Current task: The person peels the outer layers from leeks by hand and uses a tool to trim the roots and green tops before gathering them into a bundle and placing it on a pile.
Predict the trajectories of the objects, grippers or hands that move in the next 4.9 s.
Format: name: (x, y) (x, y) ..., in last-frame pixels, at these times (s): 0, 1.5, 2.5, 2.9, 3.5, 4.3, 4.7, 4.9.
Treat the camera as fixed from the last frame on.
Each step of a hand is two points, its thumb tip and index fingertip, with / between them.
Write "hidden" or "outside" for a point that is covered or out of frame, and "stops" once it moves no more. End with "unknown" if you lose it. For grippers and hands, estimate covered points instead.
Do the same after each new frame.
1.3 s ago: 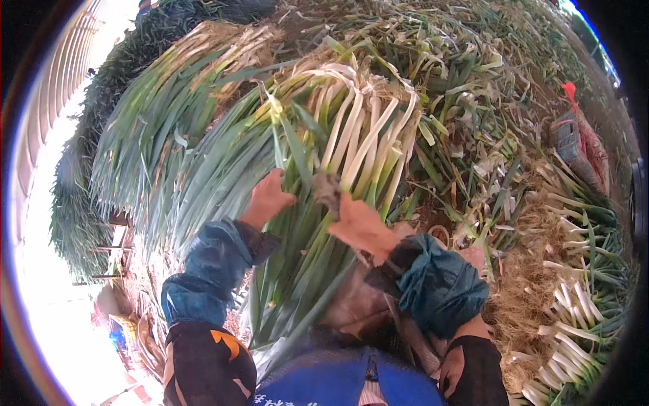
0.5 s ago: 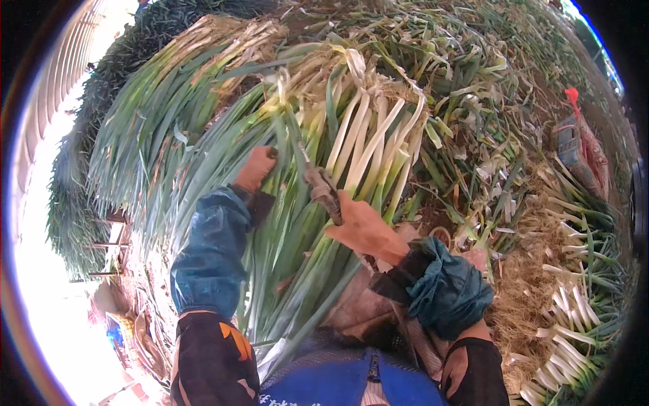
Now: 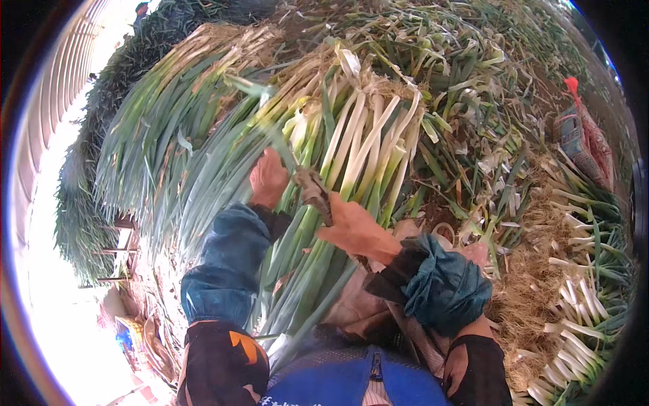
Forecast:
metal peeling tool: (314, 191) (320, 197) (332, 170) (357, 154) (350, 172) (333, 190) (328, 185) (332, 184)
single leek: (279, 167) (292, 207) (303, 234) (298, 210) hidden hidden hidden hidden
single leek: hidden hidden hidden hidden (298, 151) (307, 209) (304, 239) (306, 202)
left hand: (279, 166)/(272, 160) (290, 229)/(287, 212) (303, 259)/(295, 241) (298, 238)/(290, 218) (303, 143)/(299, 143) (305, 233)/(298, 229) (304, 256)/(297, 250) (294, 228)/(288, 222)
right hand: (323, 229)/(336, 210) (329, 232)/(344, 210) (339, 207)/(349, 193) (357, 190)/(375, 172) (351, 208)/(366, 194) (340, 226)/(355, 208) (333, 215)/(347, 200) (338, 221)/(354, 202)

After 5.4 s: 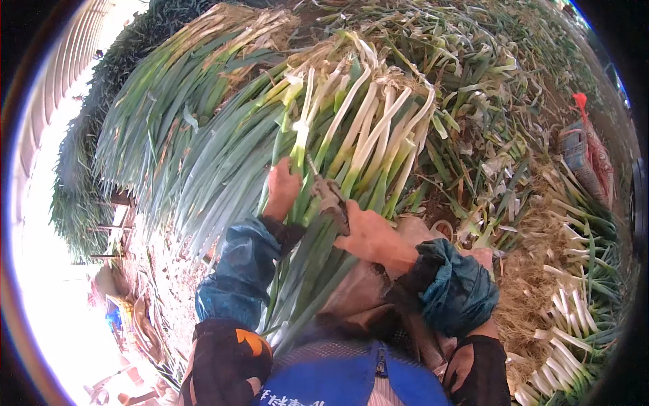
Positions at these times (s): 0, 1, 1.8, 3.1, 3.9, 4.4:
metal peeling tool: (330, 200) (347, 168) (352, 161) (322, 181) (315, 188) (323, 179)
single leek: (298, 167) (307, 196) hidden hidden hidden hidden
single leek: hidden hidden hidden (301, 139) (286, 144) (286, 197)
left hand: (294, 176)/(291, 163) (303, 224)/(300, 200) (244, 155)/(224, 136) (302, 147)/(292, 138) (284, 155)/(279, 147) (288, 216)/(282, 197)
right hand: (338, 240)/(354, 214) (351, 206)/(369, 187) (351, 199)/(370, 181) (330, 220)/(345, 207) (324, 230)/(338, 210) (329, 217)/(343, 198)

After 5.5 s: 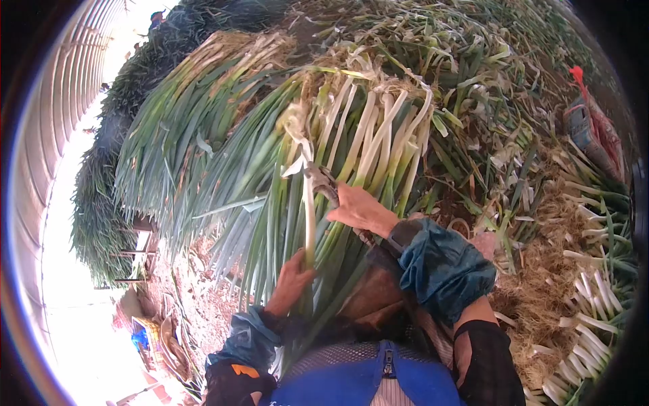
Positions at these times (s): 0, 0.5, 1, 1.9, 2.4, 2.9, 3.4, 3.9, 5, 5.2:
metal peeling tool: (322, 183) (360, 168) (326, 195) (329, 194) (326, 193) (327, 190) (334, 193) (333, 183) hidden hidden
single leek: (309, 249) (330, 186) hidden hidden hidden hidden hidden hidden hidden hidden
single leek: hidden hidden hidden (276, 157) (303, 177) (308, 214) (318, 234) (316, 218) hidden hidden
left hand: (312, 273)/(311, 256) (335, 189)/(331, 176) (287, 179)/(283, 179) (278, 155)/(274, 155) (303, 184)/(295, 179) (312, 232)/(305, 225) (319, 253)/(312, 239) (314, 230)/(312, 216) (322, 166)/(317, 162) (314, 162)/(313, 159)
right hand: (330, 216)/(341, 197) (362, 200)/(376, 183) (336, 229)/(348, 210) (339, 227)/(352, 209) (335, 226)/(348, 208) (337, 223)/(350, 204) (343, 226)/(356, 207) (341, 214)/(355, 197) (392, 157)/(395, 165) (417, 130)/(421, 137)

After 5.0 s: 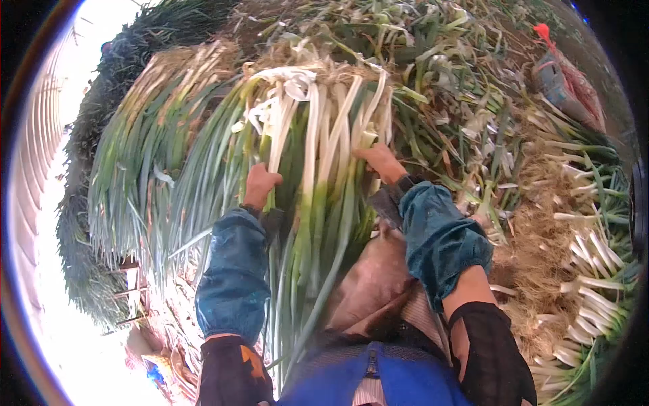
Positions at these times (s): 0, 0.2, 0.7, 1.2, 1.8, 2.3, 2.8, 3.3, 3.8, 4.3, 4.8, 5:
bundle of peeled leeks: (317, 193) (313, 194) (322, 195) (326, 188) (318, 188) (323, 184) (323, 181) (328, 181) (329, 187) (336, 181) (342, 178) (341, 177)
left hand: (279, 179)/(274, 174) (270, 176)/(268, 172) (272, 169)/(268, 163) (277, 167)/(271, 161) (269, 167)/(263, 159) (276, 149)/(273, 141) (285, 156)/(276, 154) (304, 165)/(310, 158) (314, 180)/(301, 168) (310, 172)/(315, 163) (313, 164)/(317, 162) (310, 161)/(316, 160)
right hand: (353, 153)/(359, 159) (375, 119)/(382, 125) (419, 145)/(427, 143) (388, 205)/(381, 199) (377, 154)/(379, 155) (362, 152)/(366, 155) (359, 149)/(360, 149) (354, 161)/(342, 149) (350, 165)/(339, 154) (329, 162)/(340, 157) (336, 152)/(343, 158) (342, 153)/(336, 159)

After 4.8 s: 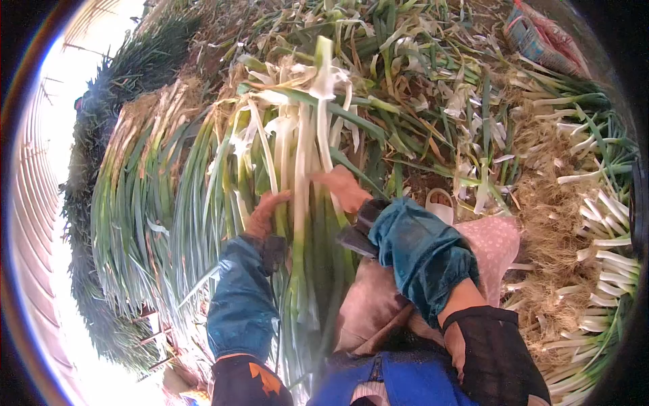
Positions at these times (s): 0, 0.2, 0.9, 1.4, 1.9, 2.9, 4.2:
bundle of peeled leeks: (306, 218) (307, 220) (242, 279) (428, 313) (427, 303) (435, 297) (431, 303)
left hand: (285, 196)/(291, 191) (283, 194)/(290, 189) (216, 266)/(228, 235) (427, 323)/(404, 290) (425, 316)/(388, 291) (420, 319)/(403, 296) (422, 331)/(412, 301)
right hand: (308, 177)/(320, 178) (314, 178)/(311, 183) (249, 241)/(235, 229) (481, 304)/(457, 288) (469, 207)/(473, 175) (495, 10)/(492, 7) (441, 225)/(410, 215)

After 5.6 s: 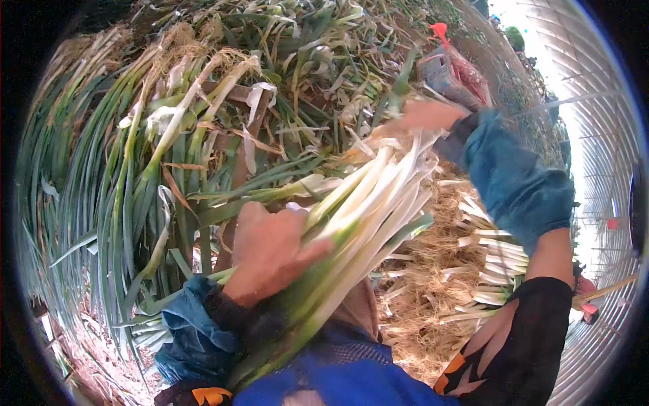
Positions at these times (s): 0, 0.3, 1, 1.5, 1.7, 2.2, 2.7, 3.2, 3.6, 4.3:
bundle of peeled leeks: (338, 242) (344, 248) (319, 243) (326, 239) (330, 236) (331, 239) (335, 243) (323, 253) (318, 256) (318, 255)
left hand: (322, 249)/(298, 225) (331, 278)/(313, 232) (281, 251)/(276, 218) (283, 253)/(282, 220) (281, 249)/(285, 217) (281, 254)/(286, 223) (289, 255)/(291, 224) (281, 251)/(285, 226) (277, 252)/(280, 224) (281, 252)/(280, 223)
right hand: (399, 131)/(406, 114) (386, 161)/(390, 152) (438, 89)/(447, 76) (437, 90)/(447, 89) (392, 89)/(400, 88) (375, 84)/(386, 91) (399, 142)/(403, 141) (460, 133)/(469, 127) (386, 231)/(393, 217) (426, 223)/(436, 213)

